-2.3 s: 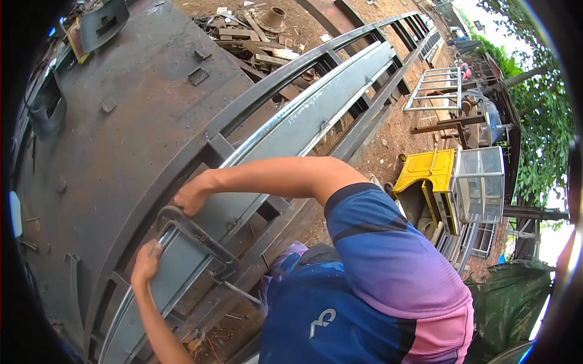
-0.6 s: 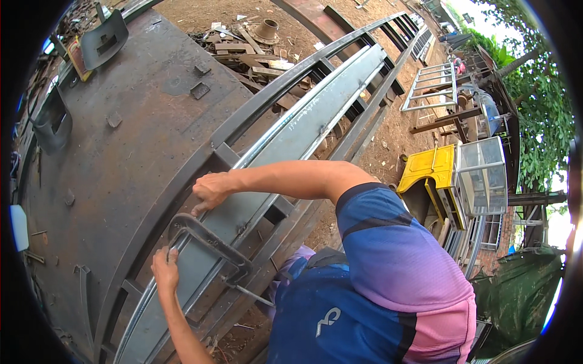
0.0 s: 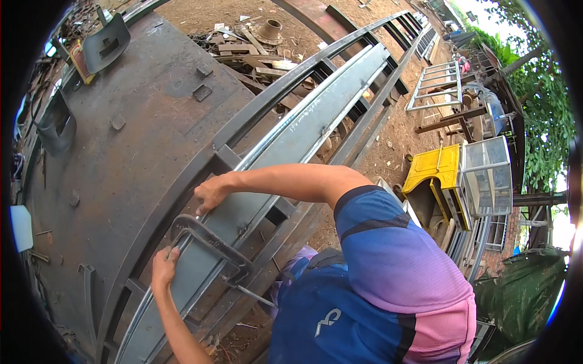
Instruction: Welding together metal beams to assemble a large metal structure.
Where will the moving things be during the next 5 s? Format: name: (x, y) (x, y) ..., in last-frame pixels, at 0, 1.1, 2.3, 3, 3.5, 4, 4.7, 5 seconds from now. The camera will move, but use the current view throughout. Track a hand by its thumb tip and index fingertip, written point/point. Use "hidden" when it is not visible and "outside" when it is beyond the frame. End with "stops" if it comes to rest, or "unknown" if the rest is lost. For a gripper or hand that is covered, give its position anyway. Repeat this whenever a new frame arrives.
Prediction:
left hand: (177, 250)/(173, 258) (188, 235)/(182, 237) (276, 297)/(275, 285) (280, 294)/(271, 295) (282, 289)/(281, 290) (292, 292)/(285, 290) (286, 299)/(289, 298) (287, 293)/(286, 293)
right hand: (198, 216)/(208, 206) (212, 198)/(218, 190) (194, 218)/(197, 201) (190, 213)/(198, 195) stops

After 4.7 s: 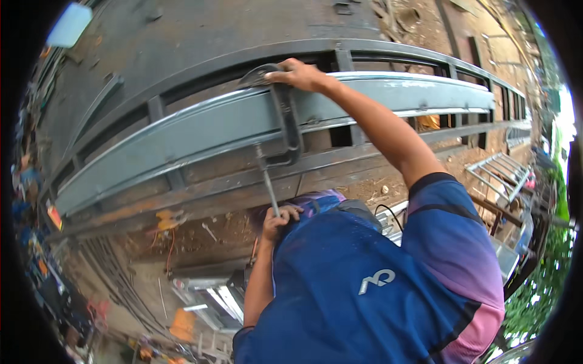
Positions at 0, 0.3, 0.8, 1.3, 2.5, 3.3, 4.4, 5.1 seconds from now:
black C-clamp: (288, 116) (291, 111) (292, 111) (295, 114) (293, 111) (301, 116) (303, 120) (295, 113)
left hand: (285, 221)/(287, 223) (289, 217)/(286, 218) (290, 212)/(291, 214) (278, 209)/(285, 213) (273, 187)/(281, 200) (279, 192)/(287, 205) (278, 192)/(287, 207) (268, 181)/(282, 193)
right hand: (268, 77)/(282, 68) (269, 77)/(279, 73) (273, 73)/(284, 69) (275, 76)/(287, 76) (269, 78)/(276, 76) (242, 88)/(257, 76) (240, 84)/(257, 81) (239, 80)/(254, 74)

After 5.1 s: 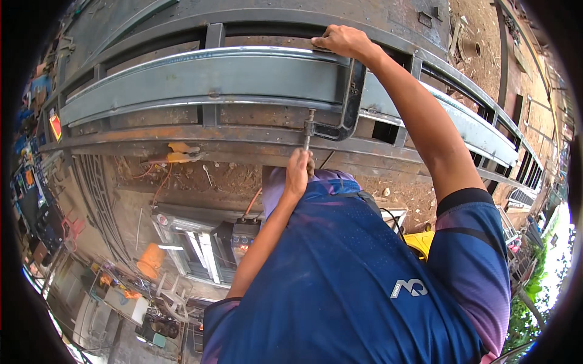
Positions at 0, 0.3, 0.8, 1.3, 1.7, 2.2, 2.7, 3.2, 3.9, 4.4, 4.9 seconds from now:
left hand: (302, 147)/(310, 163) (304, 141)/(308, 157) (305, 138)/(308, 156) (308, 138)/(312, 155) (309, 139)/(313, 157) (308, 137)/(311, 155) (301, 175)/(305, 181) (307, 183)/(295, 186) (304, 187)/(307, 182) (312, 164)/(309, 165) (304, 186)/(300, 187)
right hand: (312, 40)/(326, 41) (311, 40)/(325, 41) (313, 40)/(325, 39) (291, 31)/(309, 35) (295, 38)/(313, 42) (289, 41)/(309, 46) (315, 59)/(316, 43) (312, 71)/(313, 42) (310, 72)/(315, 42) (309, 67)/(315, 41) (308, 66)/(315, 40)

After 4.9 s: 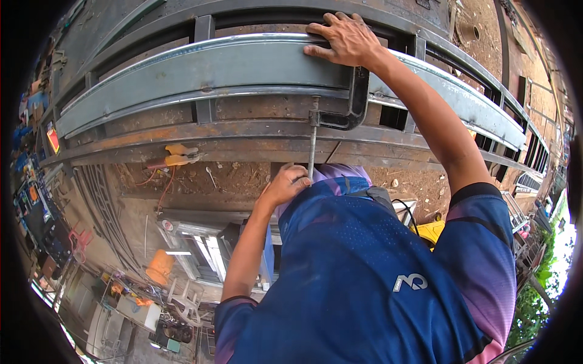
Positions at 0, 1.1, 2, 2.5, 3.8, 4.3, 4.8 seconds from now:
black C-clamp: (359, 87) (360, 90) (358, 87) (362, 68) stops
left hand: (312, 182)/(307, 183) (330, 173)/(332, 166) (274, 27)/(268, 28) (279, 41)/(263, 50) (283, 33)/(276, 39) (137, 76)/(132, 82) (130, 80)/(130, 83)
right hand: (307, 53)/(311, 26) (306, 51)/(314, 31) (326, 24)/(336, 17) (362, 49)/(373, 56) (377, 56)/(383, 60) (379, 58)/(387, 61) (371, 53)/(384, 64)

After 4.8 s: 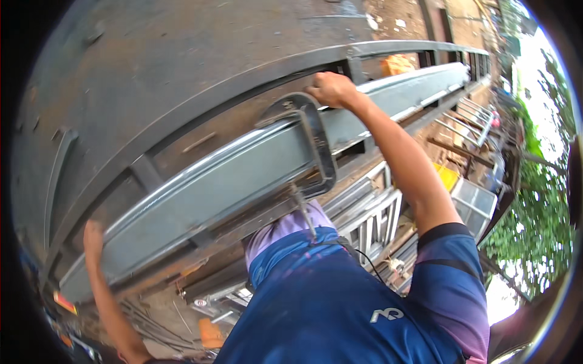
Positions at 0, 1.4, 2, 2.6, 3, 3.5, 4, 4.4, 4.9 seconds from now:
yellow and red electrode holder: (188, 270) (188, 270) (188, 270) (188, 270) (188, 270) (188, 270) (188, 270) (191, 269) (229, 313)
left hand: (96, 225)/(98, 226) (97, 235)/(95, 235) (101, 248)/(99, 245) (105, 242)/(101, 238) (103, 232)/(101, 236) (95, 225)/(96, 226) (179, 277)/(170, 272) (191, 276)/(182, 272) (235, 316)/(226, 311)
right hand: (307, 89)/(322, 91) (314, 97)/(326, 100) (323, 110)/(330, 112) (364, 104)/(358, 96) (363, 100)/(359, 92) (323, 75)/(326, 72) (369, 150)/(365, 147) (368, 177)/(367, 172) (354, 211)/(352, 209)

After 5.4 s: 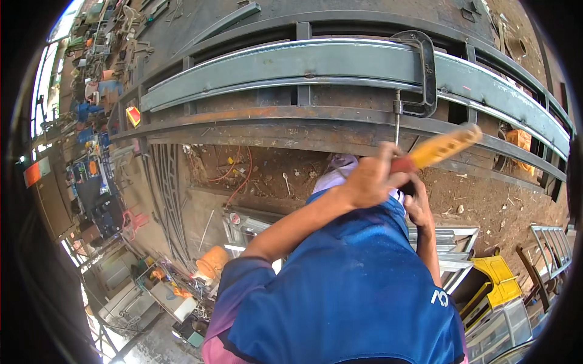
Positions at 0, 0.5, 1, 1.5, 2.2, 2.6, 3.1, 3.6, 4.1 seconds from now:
yellow and red electrode holder: (433, 152) (472, 238) (462, 242) (451, 242) (465, 163) (438, 157) (367, 190) (354, 181) (350, 139)
thin welding rod: hidden hidden hidden hidden hidden (213, 131) (214, 135) (245, 126) (274, 78)
left hand: (403, 180)/(395, 156) (402, 185)/(402, 178) (404, 164)/(406, 156) (411, 160)/(411, 155) (273, 160)/(275, 159) (222, 151)/(223, 148) (216, 143)/(216, 137) (228, 135)/(231, 135) (249, 89)/(252, 92)
right hand: (403, 194)/(395, 179) (458, 246)/(452, 240) (439, 245)/(437, 240) (430, 241)/(428, 237) (447, 183)/(444, 180) (412, 178)/(411, 177) (335, 203)/(336, 204) (326, 194)/(336, 188) (346, 162)/(336, 153)

